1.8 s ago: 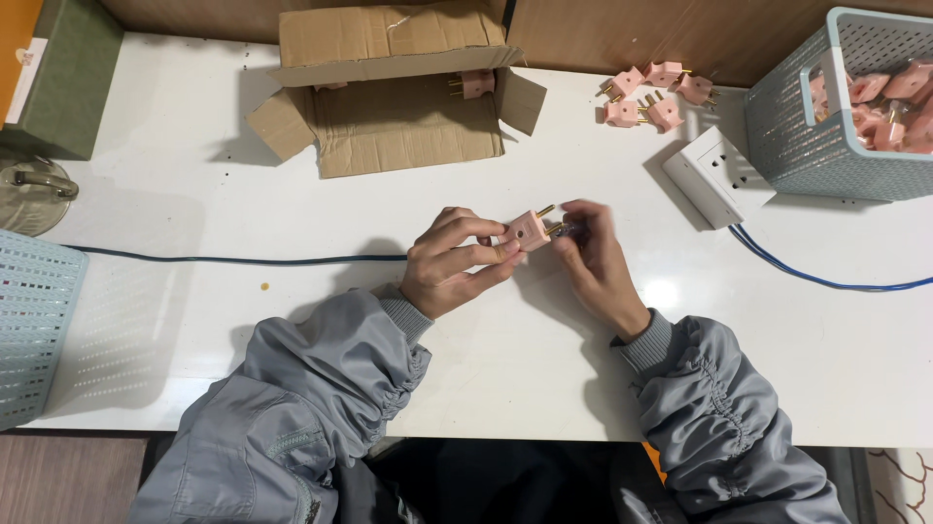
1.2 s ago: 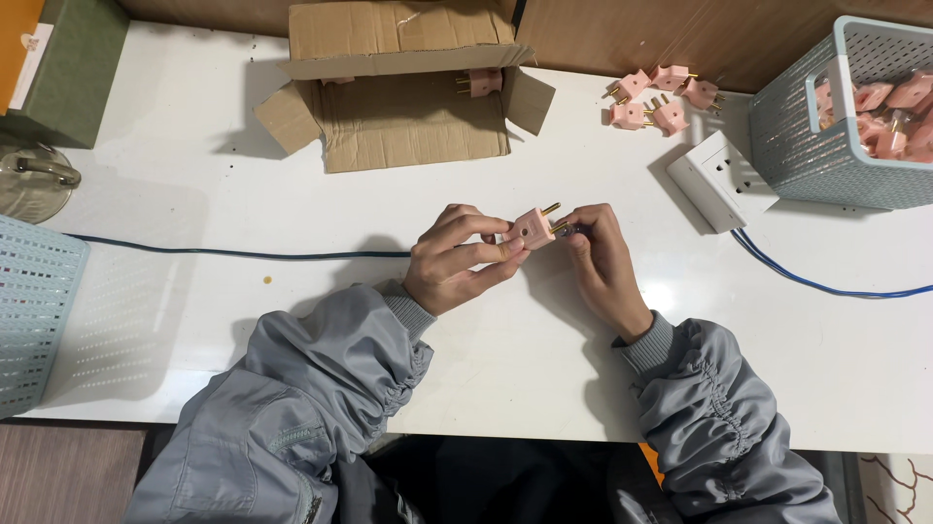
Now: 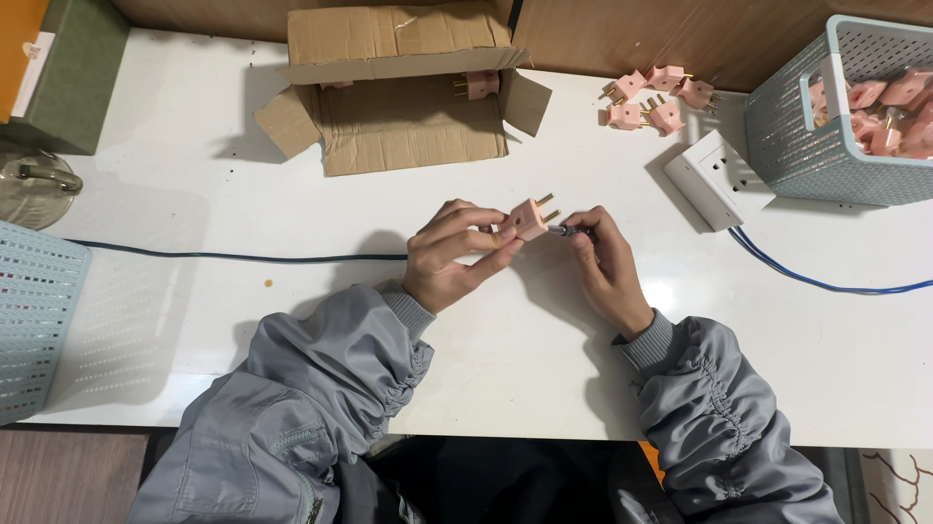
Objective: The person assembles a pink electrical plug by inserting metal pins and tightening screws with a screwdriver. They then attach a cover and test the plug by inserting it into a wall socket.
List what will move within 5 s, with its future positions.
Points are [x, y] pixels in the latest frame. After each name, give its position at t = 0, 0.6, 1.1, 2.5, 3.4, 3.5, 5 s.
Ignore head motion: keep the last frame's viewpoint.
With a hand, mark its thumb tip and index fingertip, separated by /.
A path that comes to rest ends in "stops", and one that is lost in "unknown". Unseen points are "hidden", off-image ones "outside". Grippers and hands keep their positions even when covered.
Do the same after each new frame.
pink two-pin plug with dark cord: [526, 221] [517, 207] [515, 203] [497, 188] [501, 189] [500, 189] [519, 213]
clear-handled screwdriver: [561, 230] [561, 230] [560, 230] [544, 230] [544, 228] [544, 227] [608, 188]
left hand: [515, 241]/[517, 232] [509, 229]/[508, 214] [507, 222]/[506, 205] [492, 204]/[487, 196] [493, 203]/[488, 195] [493, 204]/[489, 195] [514, 232]/[504, 190]
right hand: [579, 232]/[564, 226] [573, 236]/[571, 225] [567, 240]/[585, 227] [555, 247]/[571, 228] [562, 229]/[555, 242] [565, 227]/[554, 245] [611, 194]/[620, 187]

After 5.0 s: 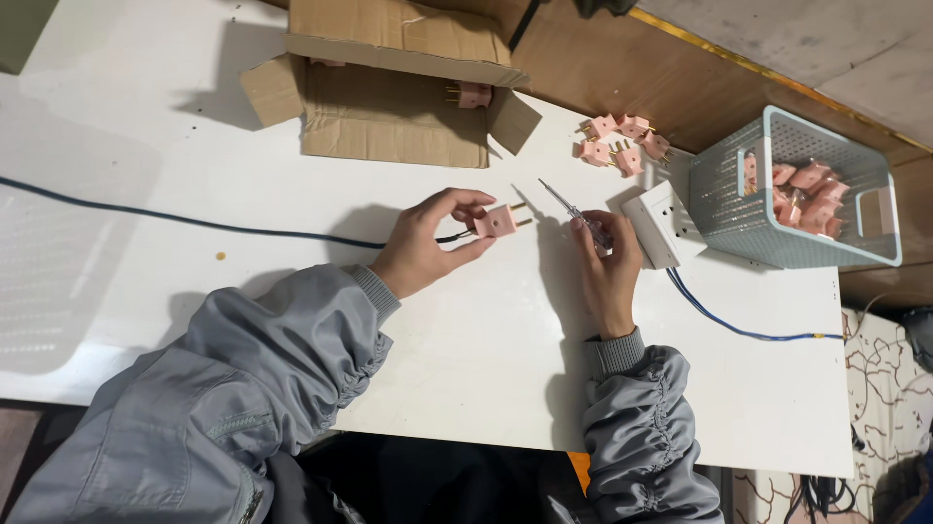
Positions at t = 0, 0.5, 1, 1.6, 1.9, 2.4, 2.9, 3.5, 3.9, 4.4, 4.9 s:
pink two-pin plug with dark cord: [497, 223] [492, 214] [489, 198] [488, 199] [491, 201] [470, 178] [471, 187] [464, 184] [474, 194] [473, 190] [482, 197]
clear-handled screwdriver: [574, 214] [569, 217] [536, 241] [531, 248] [529, 246] [572, 217] [580, 202] stops
white socket box with blue wires: [663, 226] [663, 226] [663, 226] [663, 226] [663, 226] [663, 226] [663, 226] [663, 226] [664, 223] [664, 221] [574, 254]
left hand: [489, 241]/[487, 199] [491, 235]/[490, 193] [480, 208]/[493, 193] [488, 211]/[492, 198] [488, 213]/[490, 199] [467, 196]/[463, 170] [469, 206]/[462, 176] [463, 204]/[453, 172] [466, 204]/[465, 180] [466, 201]/[468, 181] [479, 213]/[476, 187]
right hand: [578, 220]/[586, 214] [570, 223]/[574, 219] [539, 250]/[550, 249] [534, 257]/[543, 250] [532, 255]/[541, 248] [580, 229]/[586, 214] [587, 226]/[593, 211] [589, 230]/[611, 202] [640, 236]/[686, 202] [641, 237]/[688, 205] [553, 281]/[583, 226]

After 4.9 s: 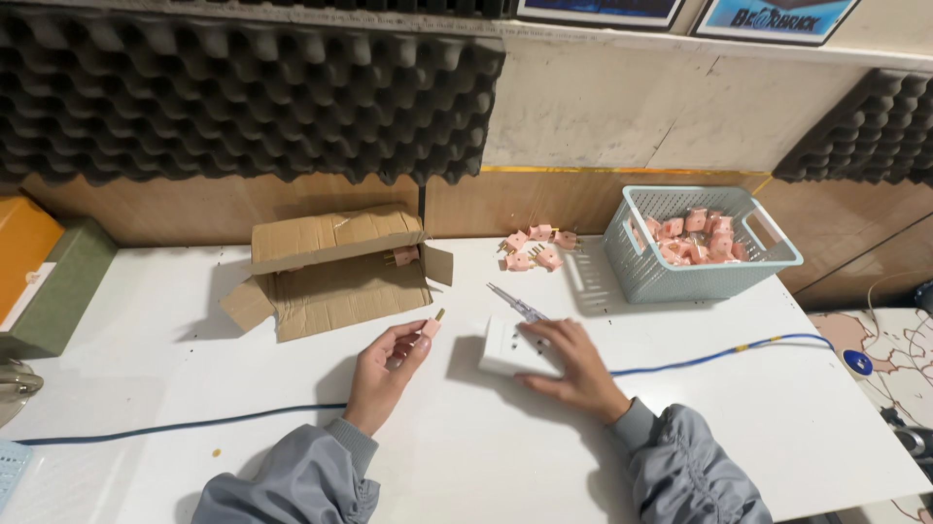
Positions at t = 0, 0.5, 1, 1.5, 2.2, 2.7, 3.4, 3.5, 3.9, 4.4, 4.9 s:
pink two-pin plug with dark cord: [430, 329] [435, 333] [450, 344] [457, 361] [462, 372] [449, 382] [463, 385] stops
white socket box with blue wires: [526, 349] [494, 379] [495, 384] [485, 396] [478, 399] [476, 399] [478, 397] [480, 399] [477, 400] stops
left hand: [429, 342]/[425, 323] [432, 350]/[420, 330] [446, 365]/[432, 336] [445, 369]/[447, 340] [454, 374]/[471, 356] [443, 379]/[459, 374] [464, 400]/[455, 372] [461, 397]/[445, 363] [466, 428]/[447, 349] [467, 406]/[463, 375] [468, 407]/[462, 387]
right hand: [519, 380]/[523, 323] [489, 412]/[486, 348] [496, 411]/[492, 339] [487, 414]/[489, 332] [472, 407]/[472, 351] [494, 383]/[477, 347] [468, 410]/[466, 364] [470, 409]/[468, 372] [470, 405]/[463, 384] [476, 400]/[469, 392] [477, 400]/[472, 395]

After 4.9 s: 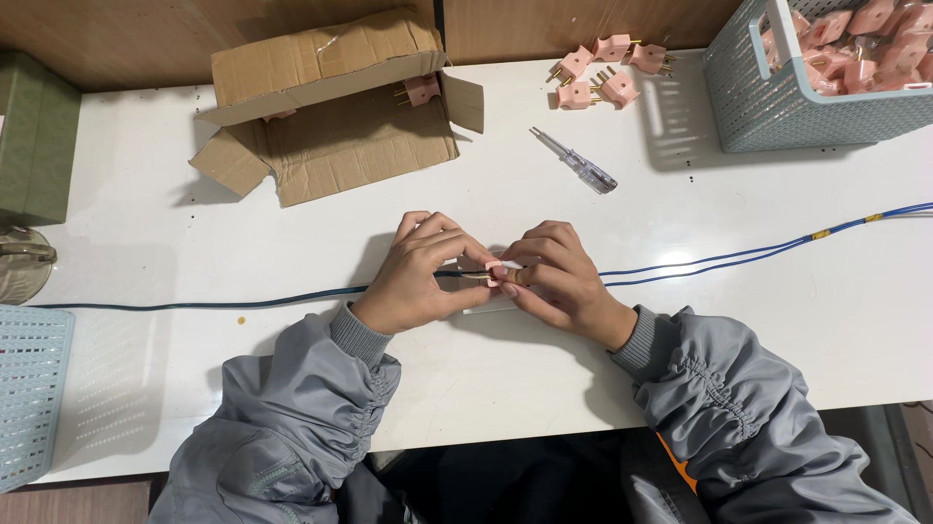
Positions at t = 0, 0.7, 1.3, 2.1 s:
pink two-pin plug with dark cord: [494, 274] [497, 277] [511, 258] [511, 258]
white socket box with blue wires: [504, 291] [512, 286] [521, 262] [530, 262]
left hand: [497, 291]/[489, 270] [498, 294]/[493, 263] [487, 296]/[486, 230] [494, 311]/[466, 237]
right hand: [507, 285]/[501, 278] [536, 269]/[519, 248] [580, 220]/[568, 179] [571, 247]/[565, 200]

